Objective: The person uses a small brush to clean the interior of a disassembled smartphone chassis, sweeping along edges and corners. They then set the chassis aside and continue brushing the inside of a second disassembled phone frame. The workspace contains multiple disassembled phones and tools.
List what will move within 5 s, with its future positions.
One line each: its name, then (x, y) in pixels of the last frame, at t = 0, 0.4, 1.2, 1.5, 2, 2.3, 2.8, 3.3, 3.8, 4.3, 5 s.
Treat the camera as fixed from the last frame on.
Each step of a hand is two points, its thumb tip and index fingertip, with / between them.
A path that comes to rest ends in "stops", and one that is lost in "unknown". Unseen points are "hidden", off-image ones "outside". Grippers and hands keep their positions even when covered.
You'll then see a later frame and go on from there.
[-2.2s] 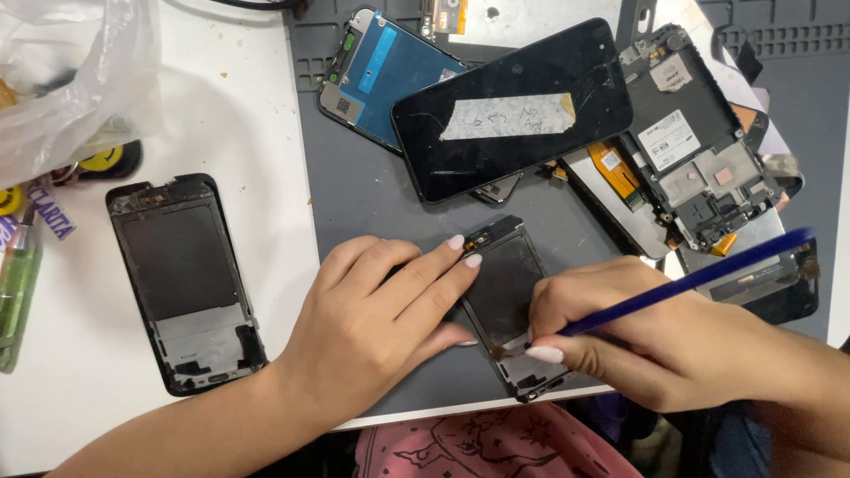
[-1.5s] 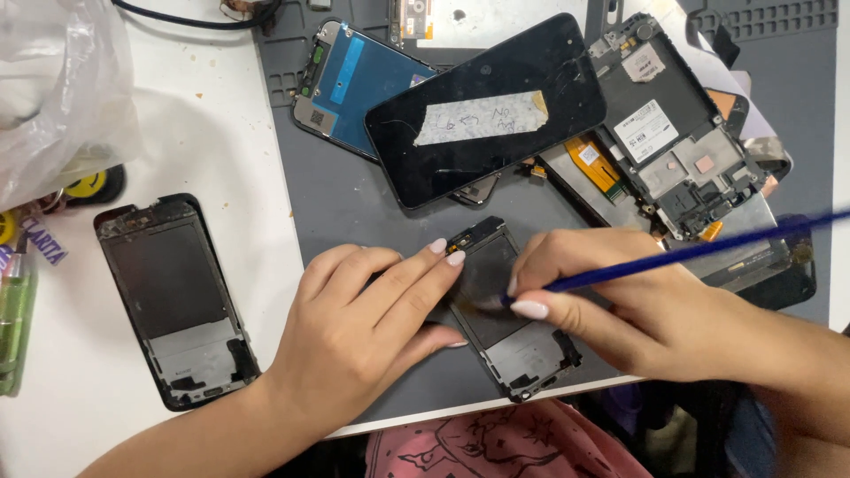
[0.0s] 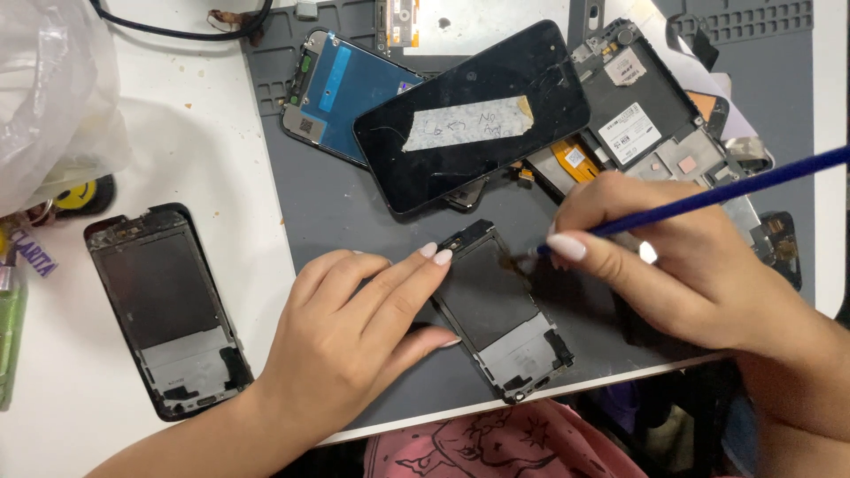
blue-handled small brush: (684, 206) (645, 284) (717, 282) (716, 263) (673, 250) (686, 244) (755, 232) (623, 270) (732, 258) (667, 273) (639, 332)
open black and silver phone chassis: (498, 311) (496, 311) (499, 313) (499, 313) (502, 314) (505, 317) (529, 328) (525, 339) (528, 340) (515, 329) (495, 311)
left hand: (460, 325)/(439, 264) (458, 324)/(440, 274) (458, 325)/(438, 286) (456, 324)/(435, 286) (458, 327)/(434, 287) (462, 329)/(438, 285) (465, 338)/(452, 302) (474, 350)/(473, 264) (473, 354)/(477, 257) (474, 345)/(453, 258) (471, 356)/(452, 251)
right hand: (570, 243)/(559, 249) (536, 333)/(539, 341) (567, 321)/(591, 331) (585, 286)/(593, 297) (546, 292)/(554, 302) (544, 285)/(544, 294) (583, 294)/(570, 309) (528, 335)/(528, 335) (572, 255)/(564, 247) (534, 288)/(525, 275) (512, 365)/(509, 354)

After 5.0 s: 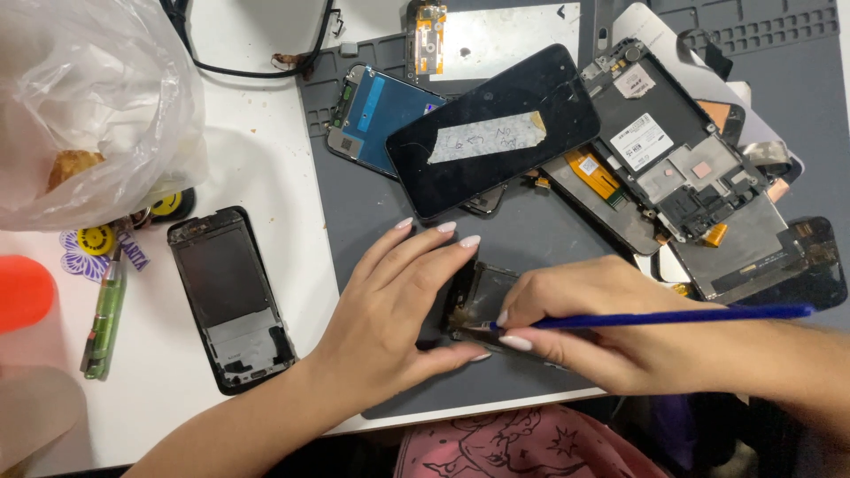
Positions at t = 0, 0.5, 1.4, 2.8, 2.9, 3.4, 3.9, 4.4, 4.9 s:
blue-handled small brush: (637, 319) (668, 305) (651, 349) (673, 319) (645, 334) (669, 321) (665, 321) (652, 288) (651, 250)
right hand: (519, 346)/(519, 340) (533, 305)/(527, 296) (525, 370)/(535, 368) (547, 344)/(589, 348) (539, 348)/(572, 359) (560, 342)/(595, 344) (553, 345)/(564, 362) (544, 293)/(545, 297) (542, 258)/(538, 258)

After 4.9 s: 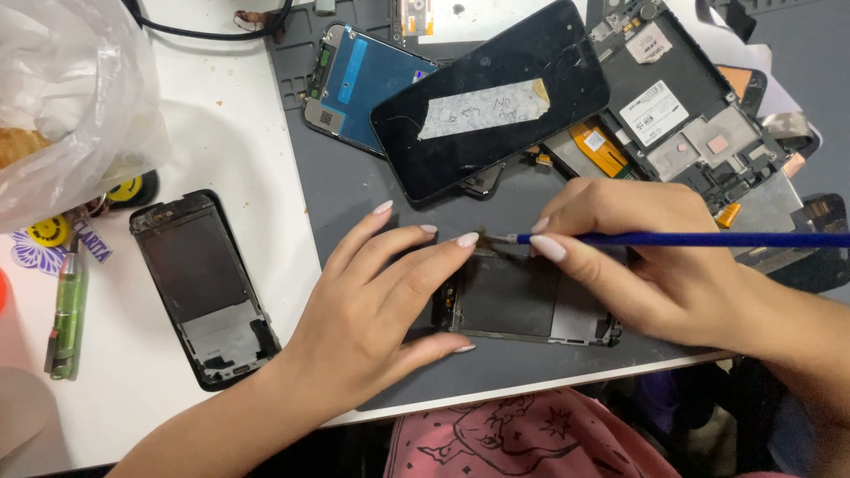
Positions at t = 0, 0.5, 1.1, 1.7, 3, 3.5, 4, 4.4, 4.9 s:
blue-handled small brush: (671, 239) (702, 246) (744, 232) (691, 284) (659, 303) (675, 308) (687, 286) (706, 247) (727, 222)
right hand: (548, 248)/(542, 247) (559, 257)/(573, 269) (615, 248)/(654, 270) (587, 295)/(587, 293) (529, 347)/(537, 342) (541, 346)/(559, 343) (561, 336)/(568, 341) (584, 295)/(602, 306) (607, 266)/(624, 287)

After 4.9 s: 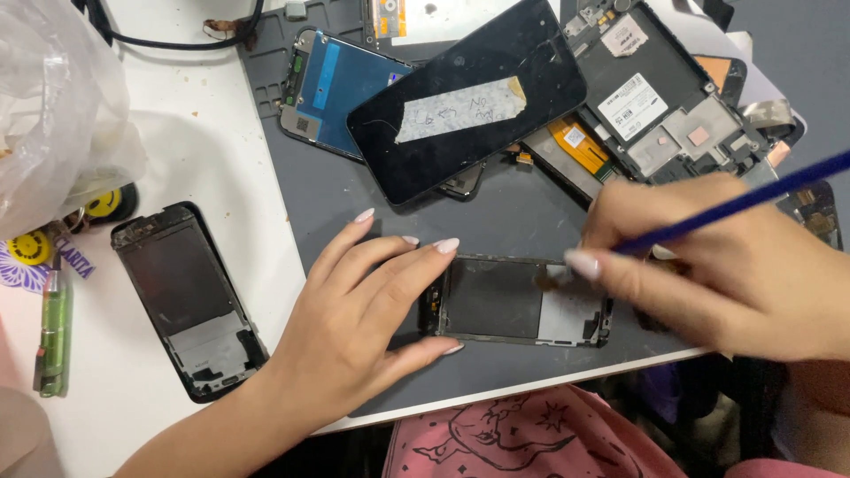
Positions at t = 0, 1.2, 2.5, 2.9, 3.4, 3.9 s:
blue-handled small brush: (704, 218) (721, 234) (691, 245) (674, 266) (649, 227) (630, 255)
open black and silver phone chassis: (515, 300) (514, 299) (497, 299) (489, 300) (485, 302) (482, 304)
right hand: (586, 266)/(606, 286) (598, 253)/(612, 265) (596, 252)/(600, 255) (613, 277)/(611, 285) (573, 228)/(572, 216) (532, 250)/(532, 242)

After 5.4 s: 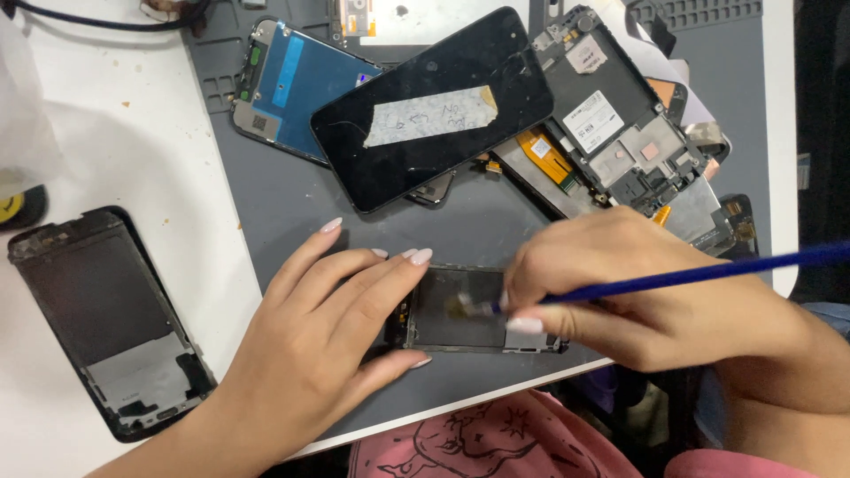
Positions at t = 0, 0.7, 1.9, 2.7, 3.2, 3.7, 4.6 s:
blue-handled small brush: (657, 280) (718, 219) (602, 277) (716, 252) (658, 301) (676, 295) (707, 223)
open black and silver phone chassis: (478, 309) (493, 309) (488, 315) (480, 308) (455, 299) stops
left hand: (432, 349)/(418, 262) (434, 347)/(421, 257) (435, 356)/(425, 260) (415, 345)/(406, 259) (414, 337)/(403, 248) (419, 338)/(416, 262) (420, 339)/(416, 261)
right hand: (524, 322)/(521, 318) (569, 279)/(582, 284) (510, 340)/(495, 333) (585, 331)/(563, 335) (549, 367)/(569, 368) (541, 323)/(555, 321) (571, 259)/(570, 270)

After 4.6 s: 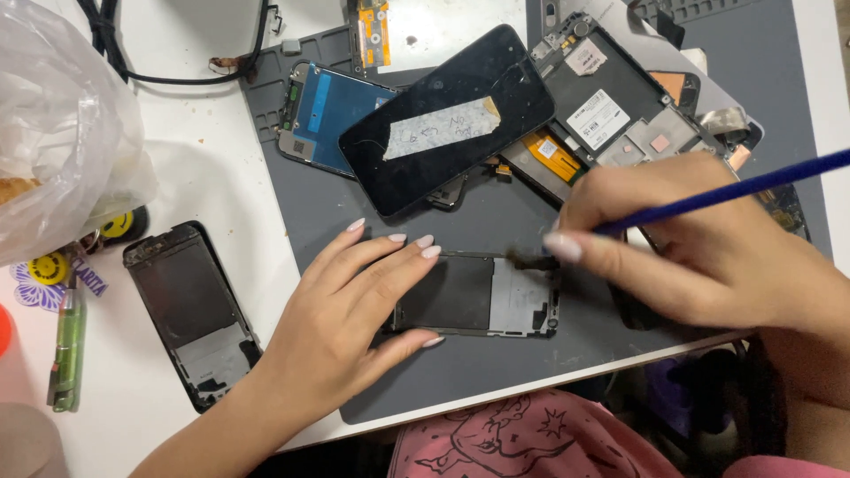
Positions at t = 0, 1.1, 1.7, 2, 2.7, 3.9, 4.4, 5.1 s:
blue-handled small brush: (691, 204) (666, 288) (632, 274) (657, 253) (579, 260) (688, 213) (695, 226) (676, 224)
right hand: (560, 245)/(567, 258) (545, 338)/(570, 336) (545, 300)/(594, 301) (555, 281)/(593, 281) (532, 300)/(580, 297) (570, 307)/(586, 308) (570, 281)/(594, 278) (540, 258)/(560, 260)

